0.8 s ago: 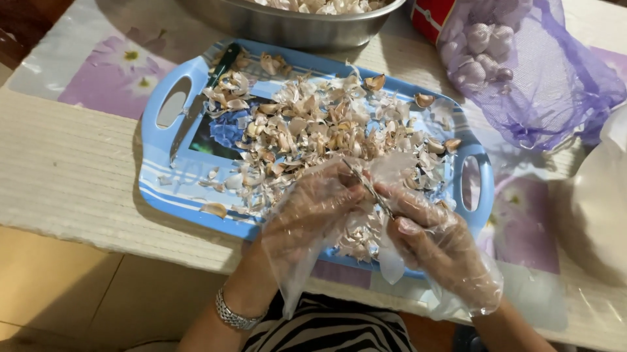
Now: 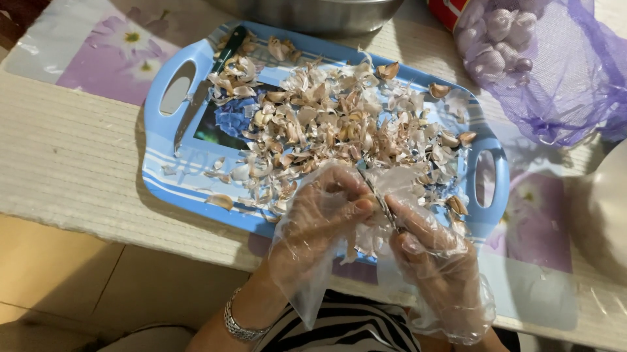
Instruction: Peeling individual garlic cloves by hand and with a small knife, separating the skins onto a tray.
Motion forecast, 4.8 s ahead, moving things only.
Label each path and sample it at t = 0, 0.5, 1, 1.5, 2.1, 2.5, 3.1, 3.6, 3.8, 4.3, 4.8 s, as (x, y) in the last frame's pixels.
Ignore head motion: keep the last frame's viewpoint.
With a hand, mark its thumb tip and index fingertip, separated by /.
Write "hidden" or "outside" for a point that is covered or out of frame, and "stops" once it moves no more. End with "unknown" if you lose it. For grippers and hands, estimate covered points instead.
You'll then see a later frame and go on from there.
small metal knife: (384, 207) (391, 215) (376, 214) (417, 186) (389, 207) (387, 204) (398, 207) (394, 209) (403, 204) (409, 193) (382, 215)
pale peeled garlic clove: (370, 199) (367, 201) (361, 204) (363, 209) (369, 200) (370, 197) (373, 205) (372, 194) (369, 203) (358, 198) (362, 190)
left hand: (366, 213)/(359, 197) (362, 210)/(357, 192) (313, 232)/(341, 199) (357, 227)/(364, 199) (362, 211)/(368, 191) (370, 210)/(370, 192) (366, 213)/(373, 189) (311, 212)/(363, 177) (369, 219)/(377, 186) (354, 205)/(360, 181) (363, 204)/(355, 184)
right hand: (407, 253)/(398, 225) (402, 233)/(385, 258) (406, 246)/(382, 219) (424, 212)/(415, 187) (401, 228)/(386, 202) (398, 222)/(381, 226) (411, 222)/(405, 250) (403, 233)/(399, 243) (413, 220)/(403, 219) (421, 212)/(407, 184) (401, 238)/(383, 202)

